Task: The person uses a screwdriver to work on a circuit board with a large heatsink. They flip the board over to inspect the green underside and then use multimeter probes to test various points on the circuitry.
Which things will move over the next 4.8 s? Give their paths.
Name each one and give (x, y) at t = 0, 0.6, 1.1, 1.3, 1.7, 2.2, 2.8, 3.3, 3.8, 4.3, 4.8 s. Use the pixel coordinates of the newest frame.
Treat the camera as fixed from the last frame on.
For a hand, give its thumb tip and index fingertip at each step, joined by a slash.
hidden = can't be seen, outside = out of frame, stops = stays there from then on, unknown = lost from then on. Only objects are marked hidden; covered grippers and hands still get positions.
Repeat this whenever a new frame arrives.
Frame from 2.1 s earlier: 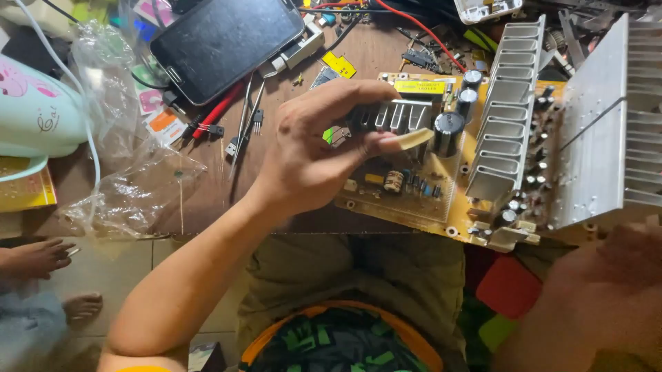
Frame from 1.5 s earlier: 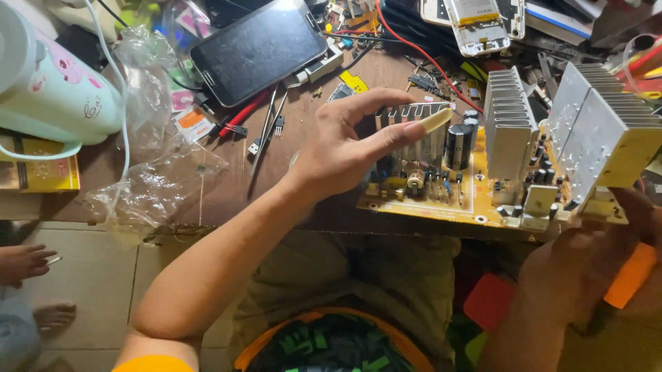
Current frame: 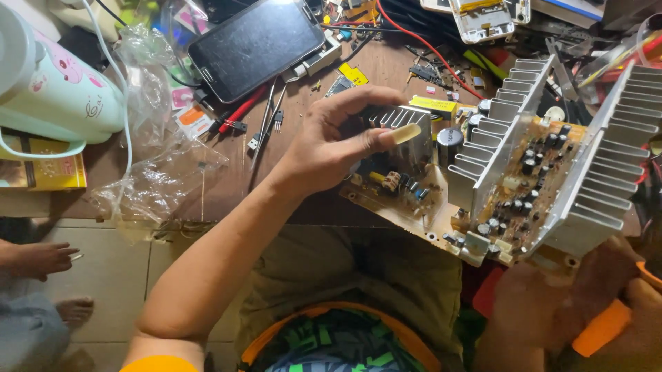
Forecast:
circuit board with large heatsinks: (496, 176) (502, 178) (498, 173) (497, 170) (495, 175) (502, 180) (496, 179) (486, 161) (475, 151) (470, 152) (471, 158)
orange-handled soldering iron: (610, 322) (608, 343) (598, 327) (599, 321) (601, 299) (605, 268) (599, 246) (593, 235) (587, 260) (558, 242) (592, 243)
left hand: (392, 133)/(405, 101) (398, 152)/(408, 116) (405, 152)/(413, 119) (403, 148)/(412, 113) (413, 145)/(418, 111) (441, 141)/(435, 123) (472, 153)/(442, 143) (501, 192)/(466, 171) (498, 203)/(466, 188) (475, 204)/(452, 181) (453, 187)/(442, 154)
right hand: (577, 294)/(625, 264) (550, 254)/(603, 233) (587, 323)/(611, 266) (602, 284)/(612, 260) (575, 233)/(592, 222) (584, 235)/(619, 237) (569, 208)/(607, 216) (544, 195)/(598, 193) (523, 230)/(590, 229) (493, 213)/(559, 210) (525, 208)/(603, 202)

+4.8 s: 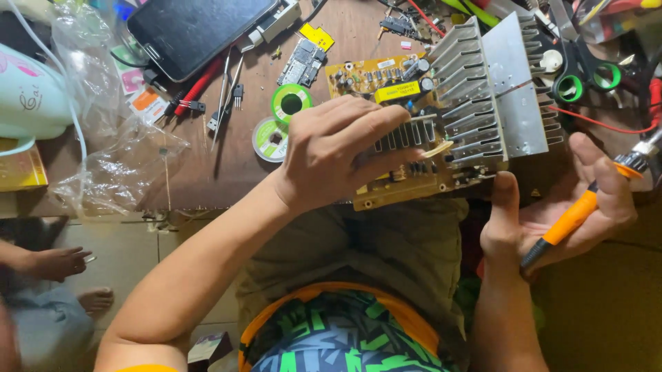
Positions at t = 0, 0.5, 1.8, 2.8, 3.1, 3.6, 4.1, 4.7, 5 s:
orange-handled soldering iron: (581, 207) (567, 190) (552, 249) (483, 242) (497, 255) (471, 252) (473, 244) (477, 237) (474, 242)
thin solder wire: hidden hidden (399, 208) (407, 211) (408, 184) (403, 177) stops
left hand: (419, 155)/(403, 117) (391, 144)/(385, 88) (367, 206)/(373, 220) (388, 197)/(391, 206) (383, 190)/(378, 195) (386, 178)/(380, 188) stops
right hand: (504, 172)/(595, 157) (501, 152)/(574, 142) (477, 218)/(548, 229) (429, 219)/(455, 234) (459, 270)/(473, 254) (459, 245)/(466, 228) (461, 233)/(467, 215) (464, 228)/(468, 211) (460, 231)/(465, 215)

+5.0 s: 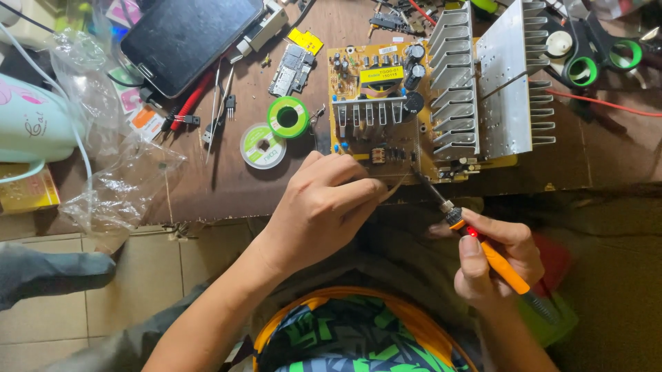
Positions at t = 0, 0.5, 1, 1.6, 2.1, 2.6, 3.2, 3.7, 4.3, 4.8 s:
orange-handled soldering iron: (483, 246) (496, 235) (498, 233) (499, 229) stops
right hand: (468, 235)/(473, 218) (480, 228)/(481, 208) (494, 225)/(492, 204) (496, 219)/(490, 197) (490, 225)/(488, 200) (493, 224)/(489, 200) (495, 216)/(486, 196) stops

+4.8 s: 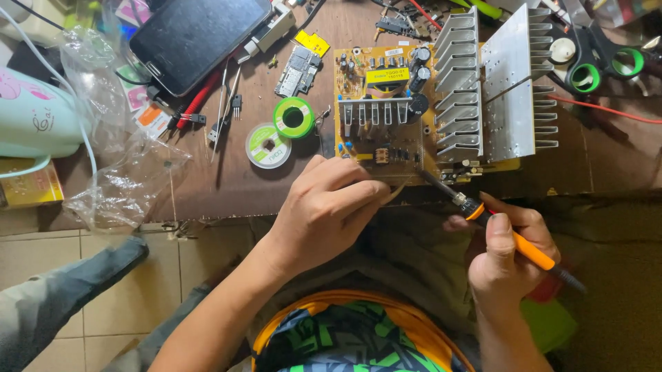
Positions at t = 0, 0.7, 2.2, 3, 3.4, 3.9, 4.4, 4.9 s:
circuit board with large heatsinks: (439, 107) (439, 107) (439, 107) (439, 107) (435, 106) (458, 99) (455, 65) (451, 70)
orange-handled soldering iron: (502, 229) (502, 229) (503, 234) (504, 238) (508, 244) (593, 275) (613, 266) (592, 260)
thin solder wire: (403, 183) (300, 147) hidden hidden hidden hidden hidden hidden
left hand: (385, 187)/(378, 195) (258, 104)/(251, 89) (343, 113)/(336, 83) (372, 135)/(356, 97) (370, 131)/(348, 101) (369, 85)/(353, 78) (354, 27)/(324, 59) (358, 43)/(326, 68)
right hand: (496, 218)/(489, 199) (496, 216)/(486, 198) (494, 222)/(488, 205) (494, 225)/(490, 205) (500, 230)/(497, 211) (640, 307)/(601, 260) outside/(647, 254) (629, 273)/(574, 264)

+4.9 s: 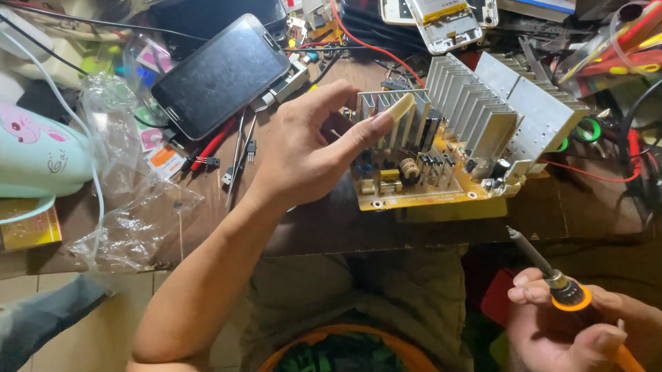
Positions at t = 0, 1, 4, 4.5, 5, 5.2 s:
circuit board with large heatsinks: (460, 139) (461, 148) (450, 153) (474, 166) (501, 149) (460, 112)
orange-handled soldering iron: (574, 300) (595, 290) hidden hidden hidden hidden
left hand: (385, 116)/(351, 131) (383, 138)/(371, 122) (393, 148)/(391, 126) (371, 145)/(385, 113) (348, 142)/(361, 106) (343, 143)/(366, 130)
right hand: (606, 312)/(559, 303) (605, 351)/(605, 302) unknown

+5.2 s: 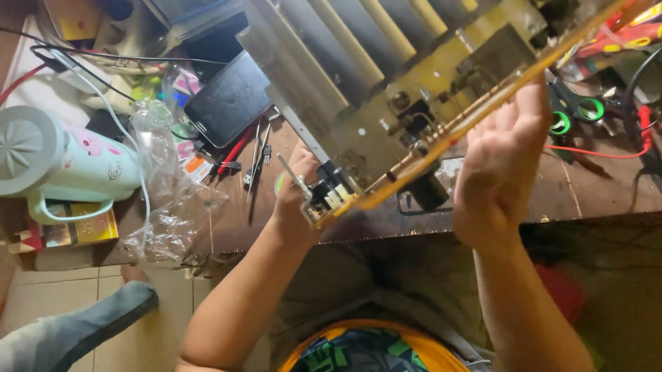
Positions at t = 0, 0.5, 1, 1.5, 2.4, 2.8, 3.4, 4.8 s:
circuit board with large heatsinks: (434, 103) (489, 121) (513, 138) (484, 150) (431, 150) (437, 147) (433, 146) (430, 127)
left hand: (333, 139)/(355, 127) (344, 133)/(368, 116) (352, 151)/(364, 132) (322, 143)/(326, 127) (351, 105)/(377, 103) (342, 90)/(381, 91) (351, 122)/(357, 96) (316, 116)/(311, 81)
right hand: (452, 159)/(534, 72) (476, 146)/(613, 150) (607, 140)/(569, 100) (554, 173)/(516, 134) (492, 221)/(490, 188) (493, 222)/(497, 193) (485, 226)/(493, 196) (592, 155)/(554, 135)

